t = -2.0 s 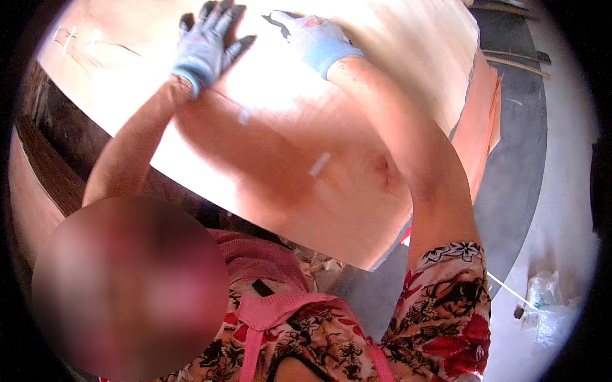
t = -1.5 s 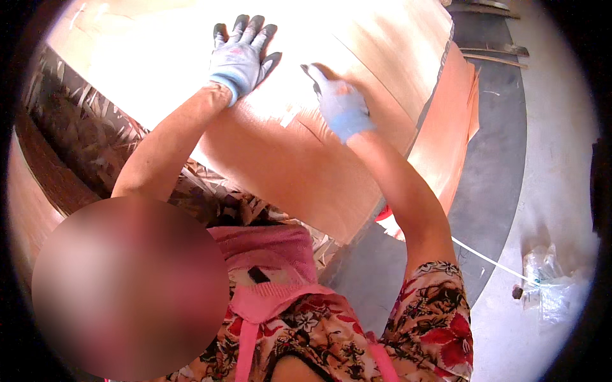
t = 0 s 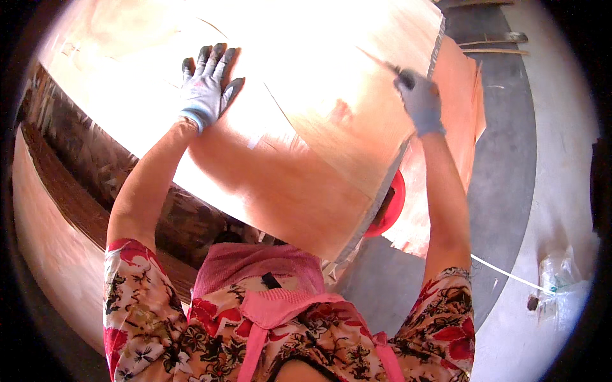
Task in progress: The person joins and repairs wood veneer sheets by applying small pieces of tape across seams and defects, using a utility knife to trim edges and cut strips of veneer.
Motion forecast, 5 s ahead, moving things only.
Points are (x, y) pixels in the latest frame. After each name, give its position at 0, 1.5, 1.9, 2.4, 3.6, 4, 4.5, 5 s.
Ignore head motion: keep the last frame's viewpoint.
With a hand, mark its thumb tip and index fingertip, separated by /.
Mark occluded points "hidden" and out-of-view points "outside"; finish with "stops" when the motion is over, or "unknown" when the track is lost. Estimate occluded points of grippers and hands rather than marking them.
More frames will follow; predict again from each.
black utility knife: (400, 74) (521, 279) (459, 295) (416, 306) (327, 268) (312, 246) (284, 248) (304, 267)
short strip of white perforated tape: hidden hidden hidden (369, 306) (278, 255) (261, 269) (234, 276) (284, 272)
long white tape from supply roll: (507, 274) (519, 267) (507, 287) (480, 309) (495, 281) stops
long tapered veneer offcut with a knot: (320, 110) (297, 32) stops
left hand: (241, 79)/(236, 47) (336, 232)/(363, 203) (387, 290)/(411, 258) (326, 309)/(325, 302) (266, 278)/(275, 274) (250, 279)/(255, 275) (213, 262)/(224, 254) (279, 266)/(280, 269)
right hand: (397, 80)/(401, 81) (527, 268)/(522, 267) (463, 284)/(457, 285) (402, 301)/(398, 296) (314, 275)/(306, 261) (284, 252)/(271, 245) (284, 255)/(284, 245) (296, 278)/(297, 264)

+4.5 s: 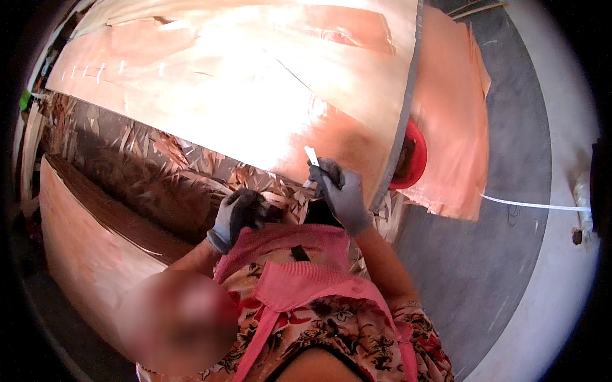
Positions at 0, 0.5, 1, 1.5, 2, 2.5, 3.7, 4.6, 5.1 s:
black utility knife: (317, 167) (339, 202) (431, 246) (399, 176) hidden hidden (399, 177) (379, 169) (365, 140)
short strip of white perforated tape: (273, 205) (320, 206) (417, 174) (405, 162) (408, 161) (199, 184) (374, 171) (360, 154) (310, 155)
left hand: (254, 197)/(264, 194) (315, 195)/(316, 201) (407, 156)/(403, 154) (397, 158)/(393, 151) (397, 173)/(391, 168) (173, 203)/(167, 205) (360, 180)/(360, 182) (361, 148)/(363, 155) (324, 120)/(327, 125)
right hand: (317, 173)/(316, 165) (333, 216)/(332, 198) (435, 242)/(435, 239) (400, 173)/(401, 170) (407, 171)/(405, 168) (431, 168)/(425, 163) (379, 173)/(374, 178) (376, 165)/(378, 137) (356, 137)/(359, 109)

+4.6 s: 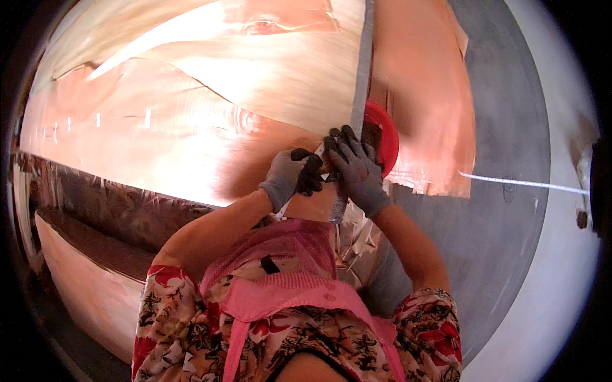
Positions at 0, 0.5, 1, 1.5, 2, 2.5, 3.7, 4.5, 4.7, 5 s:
black utility knife: (337, 176) (309, 151) (271, 130) (245, 109) (200, 77) (156, 49) (145, 71) (97, 69) (86, 69) (96, 70)
short strip of white perforated tape: (312, 162) (255, 176) (201, 159) (177, 153) (163, 144) (136, 143) (109, 105) (87, 106) (91, 102) (85, 107)
long tapered veneer offcut with a knot: (225, 19) (225, 19) (225, 19) (225, 19) (225, 19) (222, 26) (131, 1) stops
left hand: (311, 156)/(316, 162) (262, 133)/(269, 137) (203, 101)/(211, 104) (169, 83)/(178, 80) (160, 76)/(165, 86) (120, 103)/(128, 104) (104, 77)/(108, 80) (80, 77)/(85, 78) (84, 73)/(88, 73) (82, 78)/(86, 81)
right hand: (333, 170)/(329, 138) (299, 149)/(296, 114) (266, 125)/(250, 99) (236, 105)/(219, 93) (195, 74)/(178, 68) (145, 47)/(145, 41) (139, 70)/(135, 63) (98, 67)/(90, 64) (88, 67)/(79, 63) (93, 70)/(88, 70)

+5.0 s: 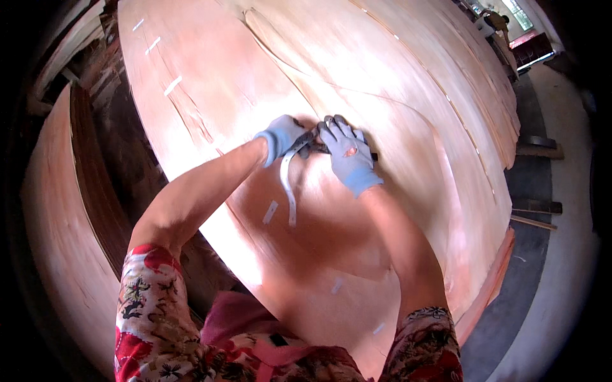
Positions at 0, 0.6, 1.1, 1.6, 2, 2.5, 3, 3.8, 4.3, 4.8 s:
black utility knife: (337, 152) (321, 115) (372, 70) (273, 71) (267, 70) (269, 71) (252, 43) stops
short strip of white perforated tape: (285, 174) (241, 147) (225, 99) (229, 81) (230, 88) (202, 62) (197, 39) (208, 45) (209, 41) (174, 27)
left hand: (315, 133)/(313, 140) (262, 106)/(266, 109) (210, 81)/(222, 82) (258, 51)/(259, 58) (260, 52)/(261, 61) (224, 43)/(224, 50) (219, 19)/(222, 27) (243, 26)/(239, 34) (240, 28)/(237, 37) (189, 12)/(193, 18)
right hand: (334, 145)/(324, 126) (323, 118)/(323, 98) (368, 57)/(376, 56) (274, 70)/(277, 55) (266, 65)/(267, 47) (263, 65)/(262, 57) (244, 43)/(249, 32) (246, 39)/(246, 32) stops

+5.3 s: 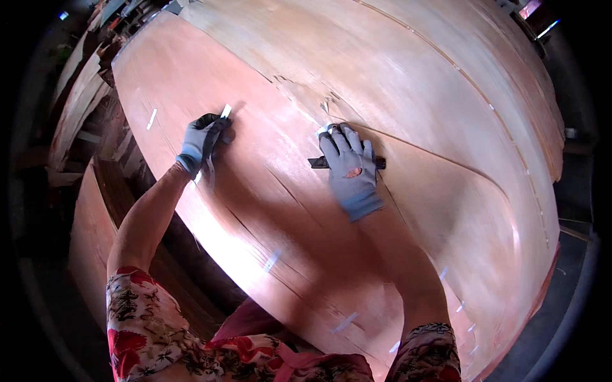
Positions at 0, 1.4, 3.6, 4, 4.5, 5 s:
black utility knife: (344, 163) (302, 128) (353, 145) (350, 150) (349, 150) (345, 147)
short strip of white perforated tape: (210, 148) (251, 108) (232, 99) (234, 97) (314, 109) (308, 107)
left hand: (226, 120)/(229, 122) (271, 85)/(275, 95) (240, 91)/(241, 99) (244, 89)/(245, 96) (330, 104)/(315, 118) (315, 105)/(301, 112)
right hand: (331, 155)/(324, 138) (299, 126)/(302, 103) (349, 142)/(354, 117) (332, 144)/(334, 123) (334, 141)/(334, 122) (321, 140)/(324, 116)

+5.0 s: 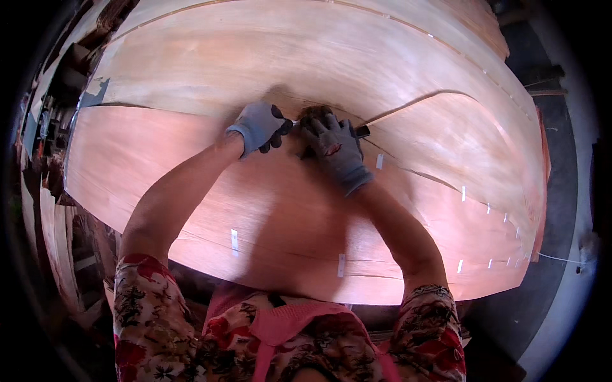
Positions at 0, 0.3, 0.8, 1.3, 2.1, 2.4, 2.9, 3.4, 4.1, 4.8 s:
black utility knife: (337, 141) (332, 138) (345, 131) (345, 133) (341, 130) (338, 126) (347, 135) (355, 136) (188, 157) (121, 93)
short strip of white perforated tape: (287, 125) (245, 104) (266, 131) (277, 119) (296, 118) (285, 124) (142, 131) (126, 153) (102, 113) (95, 106)
left hand: (293, 120)/(283, 134) (253, 100)/(252, 111) (270, 125)/(271, 133) (279, 116)/(283, 124) (299, 114)/(296, 127) (292, 120)/(291, 132) (146, 141)/(142, 126) (143, 165)/(124, 152) (119, 125)/(96, 116) (109, 112)/(91, 110)
right hand: (312, 146)/(303, 124) (313, 140)/(306, 123) (329, 131)/(324, 112) (326, 128)/(321, 115) (318, 130)/(309, 106) (319, 131)/(302, 122) (330, 136)/(315, 124) (340, 144)/(325, 123) (184, 167)/(186, 154) (125, 95)/(125, 89)

